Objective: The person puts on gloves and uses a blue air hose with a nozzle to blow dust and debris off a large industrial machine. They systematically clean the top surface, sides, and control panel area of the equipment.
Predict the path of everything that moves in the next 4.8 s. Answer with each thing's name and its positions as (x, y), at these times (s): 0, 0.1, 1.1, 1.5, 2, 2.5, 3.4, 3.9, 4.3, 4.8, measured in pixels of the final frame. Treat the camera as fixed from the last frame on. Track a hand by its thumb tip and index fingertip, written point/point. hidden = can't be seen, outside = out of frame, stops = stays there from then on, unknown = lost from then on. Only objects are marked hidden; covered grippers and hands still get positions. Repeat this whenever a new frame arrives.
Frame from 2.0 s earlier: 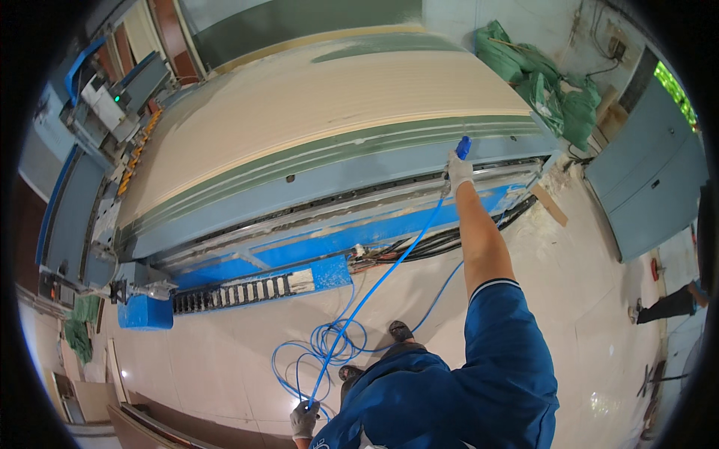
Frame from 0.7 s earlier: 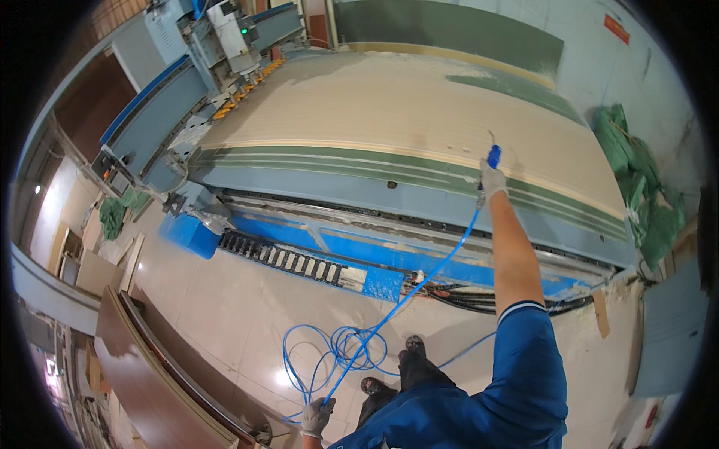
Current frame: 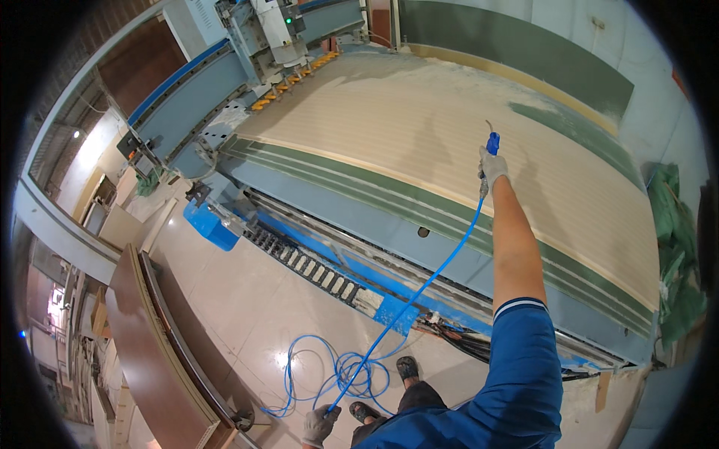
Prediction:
blue air blow gun: (492, 145) (489, 142) (534, 191) (494, 374) outside outside hidden hidden hidden (675, 272)
long blue air hose: (409, 303) (407, 299) (407, 310) (383, 418) outside outside outside (611, 429) (631, 389) (637, 357)
left hand: (340, 408)/(335, 414) (340, 407)/(335, 413) (341, 410)/(337, 412) (324, 437)/(321, 434) outside outside outside outside outside (639, 401)/(634, 407)
right hand: (481, 147)/(480, 159) (476, 143)/(475, 157) (528, 190)/(518, 195) (490, 370)/(481, 373) outside/(496, 448) outside unknown

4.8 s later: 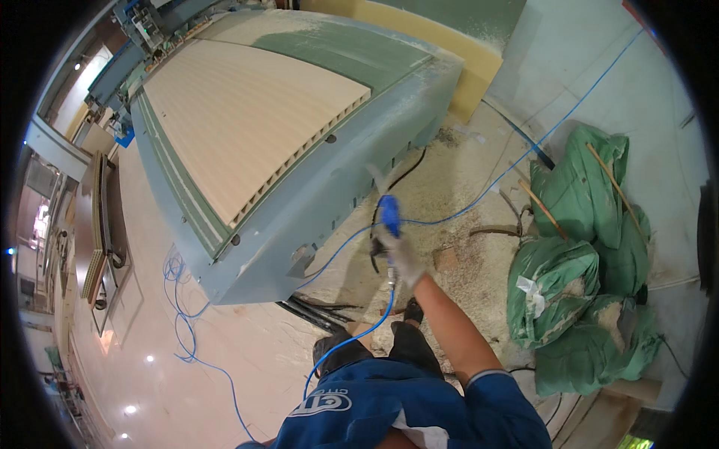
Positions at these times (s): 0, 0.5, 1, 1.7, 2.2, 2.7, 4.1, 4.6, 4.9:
blue air blow gun: (390, 214) (452, 103) (358, 73) (294, 45) (285, 42) (279, 43) (277, 35) (273, 36) (330, 47)
long blue air hose: (352, 339) (368, 251) (362, 227) (325, 135) (318, 128) (314, 125) (314, 119) (301, 115) (343, 124)
left hand: (310, 402)/(306, 403) (337, 377)/(335, 376) (343, 353)/(343, 353) (352, 214)/(351, 229) (352, 194)/(353, 206) (355, 189)/(356, 198) (352, 173)/(356, 185) (346, 159)/(350, 169) (346, 172)/(350, 182)
right hand: (382, 227)/(379, 237) (442, 99)/(437, 112) (351, 78)/(354, 88) (291, 51)/(297, 55) (282, 48)/(289, 52) (276, 50)/(284, 53) (274, 41)/(281, 45) (270, 43)/(277, 49) (324, 51)/(330, 56)

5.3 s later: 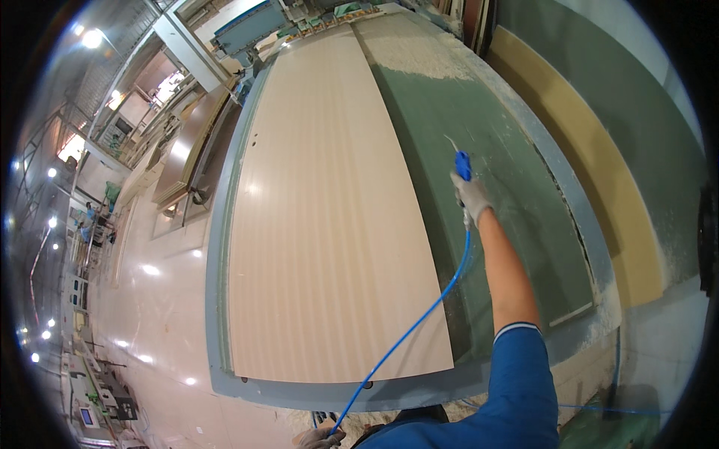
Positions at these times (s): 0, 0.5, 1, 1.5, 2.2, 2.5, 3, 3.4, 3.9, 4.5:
blue air blow gun: (463, 166) (457, 134) (491, 164) (512, 267) (501, 365) (492, 414) (306, 429) (409, 427) (309, 430) (417, 420)
long blue air hose: (409, 332) (400, 312) (410, 325) (436, 401) outside outside outside outside outside outside
left hand: (339, 435)/(340, 436) (348, 438)/(349, 436) (353, 441)/(352, 440) outside outside outside outside outside outside outside
right hand: (453, 173)/(457, 189) (444, 140)/(447, 157) (477, 170)/(479, 189) (505, 273)/(505, 291) (494, 373)/(492, 384) (482, 415)/(477, 422) (305, 434)/(314, 442) (390, 421)/(389, 429) (307, 435)/(316, 442) (406, 419)/(403, 426)

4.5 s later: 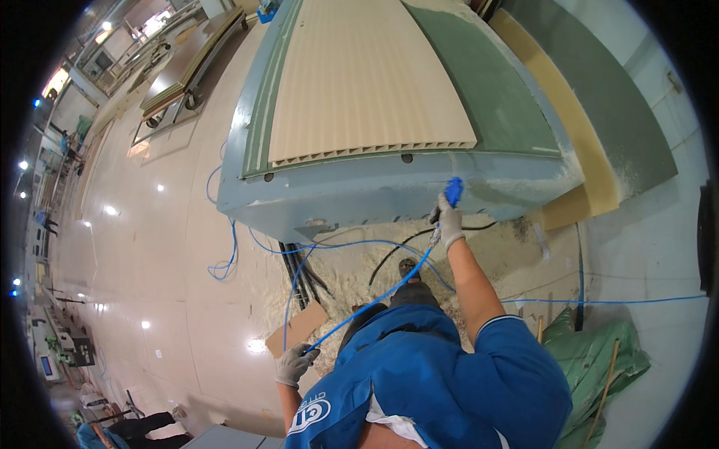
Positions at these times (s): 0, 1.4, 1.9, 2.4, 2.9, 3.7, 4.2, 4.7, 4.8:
blue air blow gun: (453, 192) (477, 189) (541, 217) (534, 209) (467, 141) (253, 95) (207, 131) (192, 122) (194, 117)
long blue air hose: (380, 297) (379, 288) (400, 273) (387, 279) (323, 270) (190, 235) (172, 244) (140, 236) (146, 226)
left hand: (317, 350)/(313, 352) (310, 344)/(305, 344) (318, 341)/(313, 337) (312, 341)/(306, 340) (265, 347)/(260, 349) (173, 319)/(176, 319) (136, 302)/(140, 301) (81, 273)/(78, 273) (85, 268)/(84, 267)
right hand: (443, 192)/(439, 205) (465, 185)/(459, 196) (534, 206)/(525, 211) (530, 202)/(517, 202) (463, 131)/(444, 135) (249, 89)/(242, 104) (204, 130)/(204, 141) (188, 122)/(191, 121) (190, 118)/(192, 117)

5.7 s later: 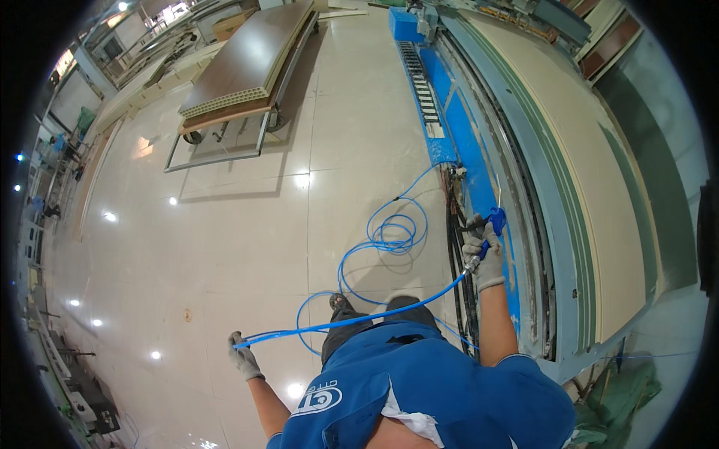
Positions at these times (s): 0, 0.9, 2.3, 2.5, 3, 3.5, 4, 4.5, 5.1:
blue air blow gun: (495, 222) (419, 111) (503, 51) (523, 54) (498, 33) (447, 6) (398, 9) (384, 4) outside
long blue air hose: (365, 318) (313, 193) (420, 66) (426, 62) (407, 55) (388, 46) (339, 33) (335, 27) (336, 19)
left hand: (235, 336)/(239, 334) (236, 186)/(239, 195) (364, 55)/(361, 60) (358, 49)/(353, 53) (333, 49)/(328, 54) (320, 49)/(318, 53) (294, 39)/(293, 42) (295, 36)/(295, 39) (301, 24)/(300, 26)
right hand: (493, 224)/(481, 219) (412, 110)/(405, 108) (499, 49)/(493, 52) (519, 51)/(512, 55) (492, 32)/(489, 39) (443, 6)/(443, 13) (396, 7)/(391, 10) (381, 3)/(379, 5) outside

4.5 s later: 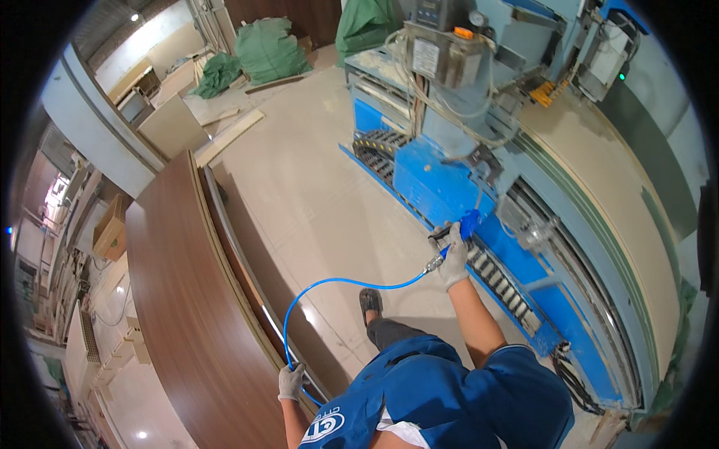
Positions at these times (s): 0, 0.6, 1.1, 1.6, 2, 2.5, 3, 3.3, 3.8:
blue air blow gun: (469, 226) (384, 133) (377, 118) (349, 89) (373, 107) (404, 102) (440, 93) (457, 88) (452, 78)
long blue air hose: (337, 280) (299, 230) (280, 179) (274, 144) (291, 137) (309, 130) (340, 116) (354, 114) (356, 103)
left hand: (302, 366)/(304, 367) (260, 302)/(263, 307) (224, 228)/(227, 231) (228, 185)/(230, 188) (234, 156)/(235, 159) (250, 137)/(250, 140) (273, 123)/(273, 127) (286, 120)/(287, 123) (291, 108)/(291, 112)
right hand: (457, 224)/(447, 226) (374, 133)/(372, 138) (370, 113)/(366, 117) (344, 88)/(339, 94) (370, 103)/(363, 107) (404, 101)/(394, 104) (439, 90)/(431, 94) (454, 86)/(446, 90) (447, 76)/(442, 81)

